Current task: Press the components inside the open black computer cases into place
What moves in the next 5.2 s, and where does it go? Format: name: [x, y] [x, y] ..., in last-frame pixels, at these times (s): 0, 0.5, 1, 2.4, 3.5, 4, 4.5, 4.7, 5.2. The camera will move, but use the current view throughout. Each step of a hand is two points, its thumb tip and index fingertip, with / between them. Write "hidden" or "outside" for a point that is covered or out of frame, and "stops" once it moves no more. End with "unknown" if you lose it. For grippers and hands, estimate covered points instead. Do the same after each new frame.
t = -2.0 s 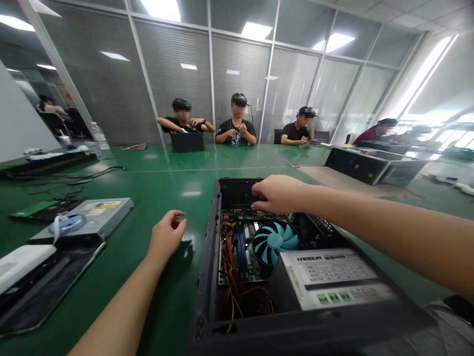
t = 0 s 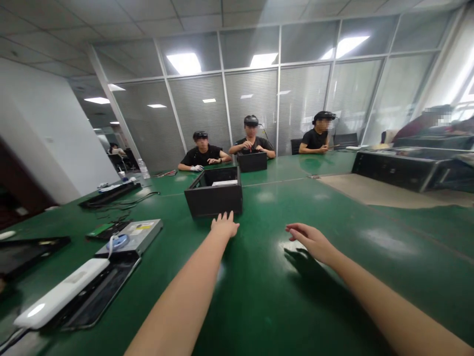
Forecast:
black computer case with light blue fan: [215, 193] [251, 168] stops
black computer case with red card: [253, 161] [253, 161] [253, 161] [285, 194] [297, 283] [304, 289] [302, 287] [289, 287] [230, 203]
left hand: [239, 228]/[237, 213] [204, 247]/[198, 236] [194, 247]/[192, 242] [197, 245]/[195, 244] [195, 243]/[195, 242] [199, 244]/[199, 243] [165, 286]/[170, 253] [190, 303]/[188, 254] [265, 246]/[281, 231]
right hand: [290, 233]/[285, 230] [285, 240]/[283, 241] [282, 242]/[279, 240] [284, 232]/[285, 208] [268, 237]/[269, 226] [266, 242]/[260, 228] [257, 217]/[256, 215] [256, 202]/[260, 199] [324, 219]/[325, 224]

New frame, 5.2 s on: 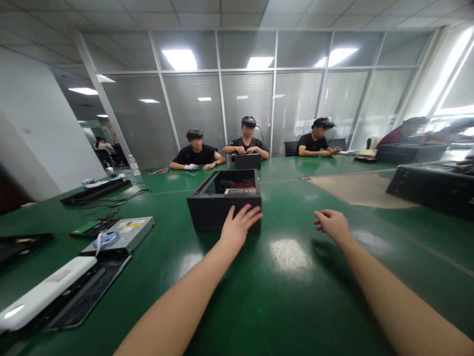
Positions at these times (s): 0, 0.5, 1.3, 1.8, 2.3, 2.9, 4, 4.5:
black computer case with light blue fan: [248, 161] [248, 161] [248, 161] [248, 161] [284, 209] [251, 254] hidden [233, 250]
black computer case with red card: [226, 199] [200, 164] stops
left hand: [259, 240]/[275, 225] [214, 232]/[206, 222] [199, 241]/[198, 240] [204, 247]/[201, 246] [204, 246]/[202, 245] [206, 243]/[201, 245] [187, 220]/[187, 217] [251, 292]/[250, 291]
right hand: [314, 215]/[315, 219] [295, 221]/[297, 227] [289, 230]/[291, 234] [286, 228]/[285, 224] [281, 191]/[288, 191] [283, 270]/[281, 253] unknown

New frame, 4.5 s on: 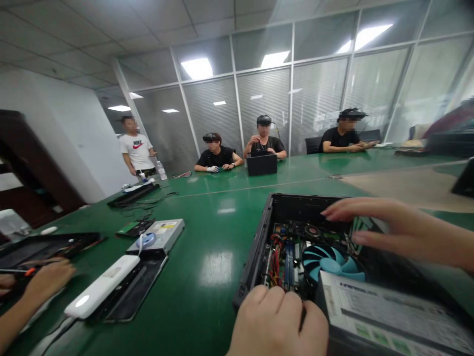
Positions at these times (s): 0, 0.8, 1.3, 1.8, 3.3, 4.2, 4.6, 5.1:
black computer case with light blue fan: [333, 277] [224, 164] stops
black computer case with red card: [262, 164] [262, 164] [262, 164] [262, 164] [262, 164] [345, 306] [339, 302] [344, 312]
left hand: [311, 312]/[308, 310] [216, 221]/[212, 204] [243, 239]/[235, 224] [247, 245]/[243, 235] [235, 243]/[232, 233] [227, 238]/[224, 230] [229, 239]/[226, 230] unknown
right hand: [347, 240]/[331, 225] [264, 202]/[269, 183] [294, 244]/[293, 219] [307, 238]/[305, 218] [318, 220]/[320, 198] [299, 237]/[300, 223] [311, 233]/[303, 227] [299, 225]/[295, 219]

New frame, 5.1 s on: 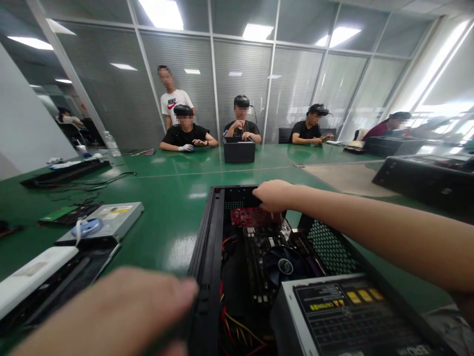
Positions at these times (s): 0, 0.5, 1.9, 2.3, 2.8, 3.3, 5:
black computer case with light blue fan: [239, 152] [239, 152] [239, 152] [239, 152] [239, 152] [283, 180] [293, 266]
black computer case with red card: [293, 277] [275, 258] [244, 145] stops
right hand: [264, 208]/[261, 202] [304, 177]/[303, 180] [287, 212]/[286, 209] [286, 213]/[284, 207] [285, 213]/[285, 200] [279, 166]/[287, 170] [244, 202]/[244, 198]

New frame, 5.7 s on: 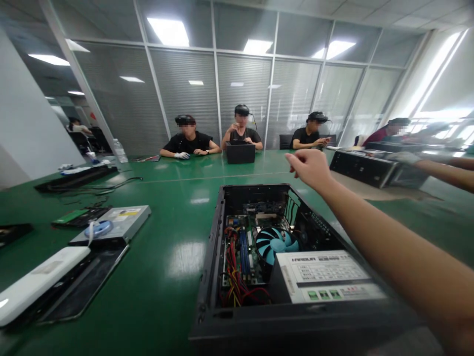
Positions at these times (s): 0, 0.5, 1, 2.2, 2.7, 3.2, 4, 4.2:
black computer case with light blue fan: [259, 214] [236, 183] [206, 149] stops
black computer case with red card: [241, 152] [241, 152] [241, 152] [241, 152] [241, 152] [241, 152] [241, 152] [295, 182]
right hand: [285, 159]/[290, 172] [306, 206]/[308, 215] [300, 208]/[301, 215] [271, 230]/[267, 224] [272, 231]/[268, 225] [272, 231]/[269, 226] [288, 194]/[289, 178] [281, 186]/[286, 172]

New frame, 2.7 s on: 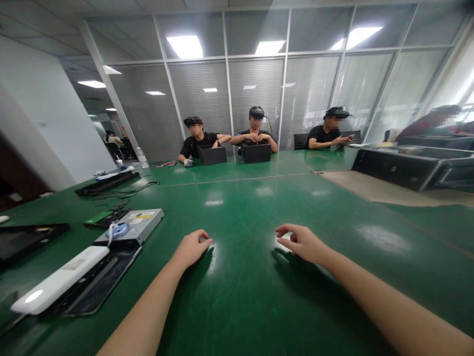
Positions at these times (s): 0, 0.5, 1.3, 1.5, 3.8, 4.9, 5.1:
black computer case with red card: [256, 152] [256, 152] [256, 152] [309, 185] hidden [212, 154] [212, 154]
right hand: [280, 241]/[277, 233] [281, 241]/[277, 234] [297, 201]/[299, 183] [292, 191]/[297, 175] [269, 171]/[277, 176] [287, 234]/[291, 242] [288, 233]/[291, 240]

